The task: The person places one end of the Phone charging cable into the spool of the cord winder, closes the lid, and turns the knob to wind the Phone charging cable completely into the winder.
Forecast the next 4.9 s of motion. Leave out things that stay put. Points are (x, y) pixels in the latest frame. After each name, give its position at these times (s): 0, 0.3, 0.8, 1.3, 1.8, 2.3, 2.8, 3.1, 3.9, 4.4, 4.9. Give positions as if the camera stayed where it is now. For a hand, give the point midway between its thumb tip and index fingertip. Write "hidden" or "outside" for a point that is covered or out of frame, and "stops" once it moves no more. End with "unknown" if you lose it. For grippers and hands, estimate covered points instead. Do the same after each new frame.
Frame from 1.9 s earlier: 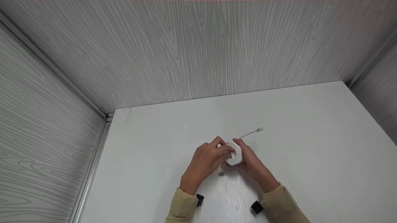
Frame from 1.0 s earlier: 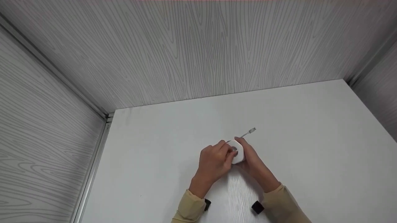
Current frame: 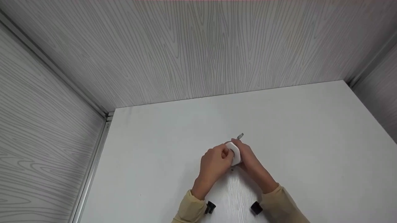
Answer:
white hexagonal cord winder: (231, 154) (234, 152) (236, 152) (238, 154) (237, 153) (235, 148) (233, 146) (234, 147) (234, 145) (232, 144) (228, 143)
left hand: (227, 152) (230, 149) (229, 151) (232, 153) (233, 147) (227, 144) (223, 144) (225, 144) (233, 141) (230, 140) (227, 136)

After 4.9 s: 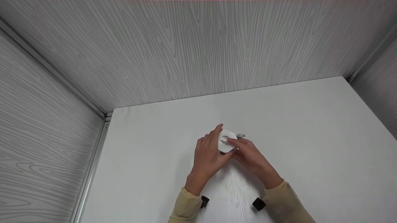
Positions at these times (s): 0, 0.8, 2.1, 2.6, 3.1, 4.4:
white hexagonal cord winder: (227, 141) (227, 146) (227, 151) (225, 153) stops
gray phone charging cable: (241, 135) (238, 141) (236, 148) stops
left hand: (226, 135) (225, 140) (224, 145) (223, 144) (221, 137) (206, 130)
right hand: (223, 138) (248, 120) (249, 120) (237, 130) (234, 133) (242, 124)

